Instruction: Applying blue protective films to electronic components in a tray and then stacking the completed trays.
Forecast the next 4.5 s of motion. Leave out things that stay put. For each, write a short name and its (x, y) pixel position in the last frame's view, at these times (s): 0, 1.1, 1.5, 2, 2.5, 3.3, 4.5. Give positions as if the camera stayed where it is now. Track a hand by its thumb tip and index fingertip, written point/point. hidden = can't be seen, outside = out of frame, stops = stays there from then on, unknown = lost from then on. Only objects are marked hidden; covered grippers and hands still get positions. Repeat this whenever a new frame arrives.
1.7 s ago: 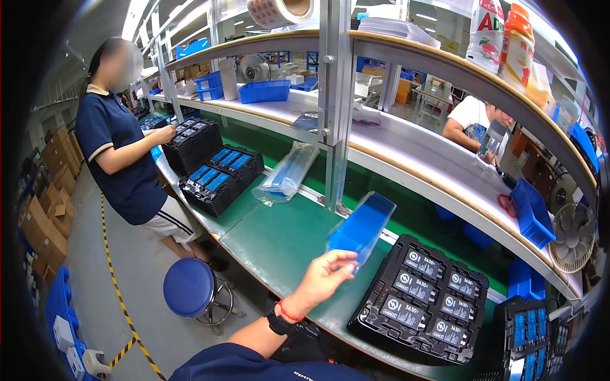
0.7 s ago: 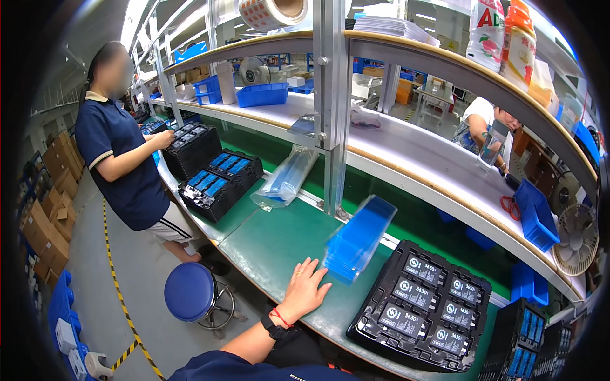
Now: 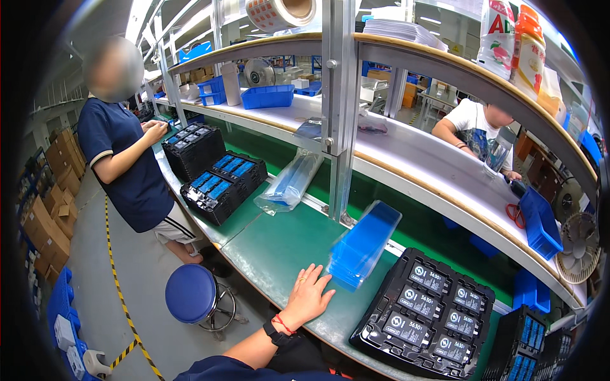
black wrist strap: (276, 334) (271, 332) (269, 331) (275, 330) (280, 329) (273, 318) (308, 376)
left hand: (332, 293)/(329, 277) (316, 289)/(316, 275) (323, 289)/(323, 273) unknown

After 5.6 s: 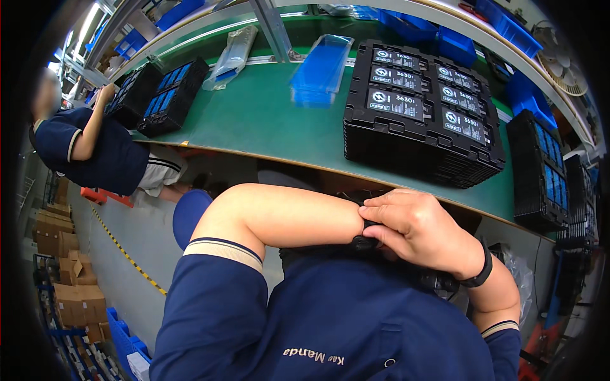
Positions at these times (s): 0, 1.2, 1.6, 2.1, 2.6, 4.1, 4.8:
black wrist strap: (366, 229) (267, 215) (292, 199) (319, 197) (316, 209) (384, 170) hidden
left hand: (403, 223)/(412, 214) (316, 125)/(309, 137) (327, 134)/(318, 143) (339, 202)/(348, 197) (320, 228)/(331, 221) (387, 178)/(389, 169) (469, 266)/(474, 259)
right hand: (371, 234)/(370, 210) (292, 234)/(287, 211) (308, 210)/(300, 190) (331, 210)/(329, 189) (328, 227)/(318, 203) (442, 190)/(448, 166) (441, 232)/(444, 236)

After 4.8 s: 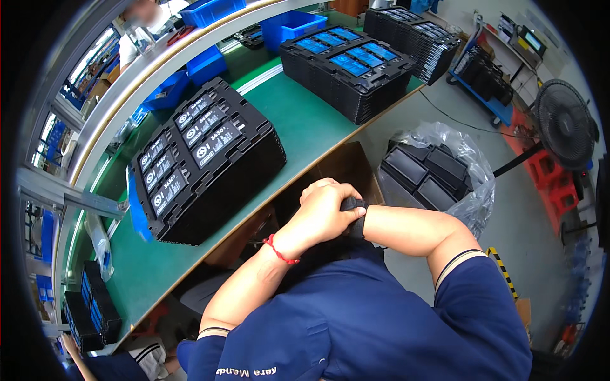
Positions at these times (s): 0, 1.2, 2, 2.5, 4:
left hand: (356, 208)/(354, 198) (372, 221)/(370, 224) (374, 205)/(374, 208) (366, 197)/(367, 201) (321, 196)/(315, 182)
right hand: (319, 206)/(325, 206) (321, 179)/(326, 186) (369, 202)/(371, 190) (376, 245)/(358, 227) (318, 202)/(315, 195)

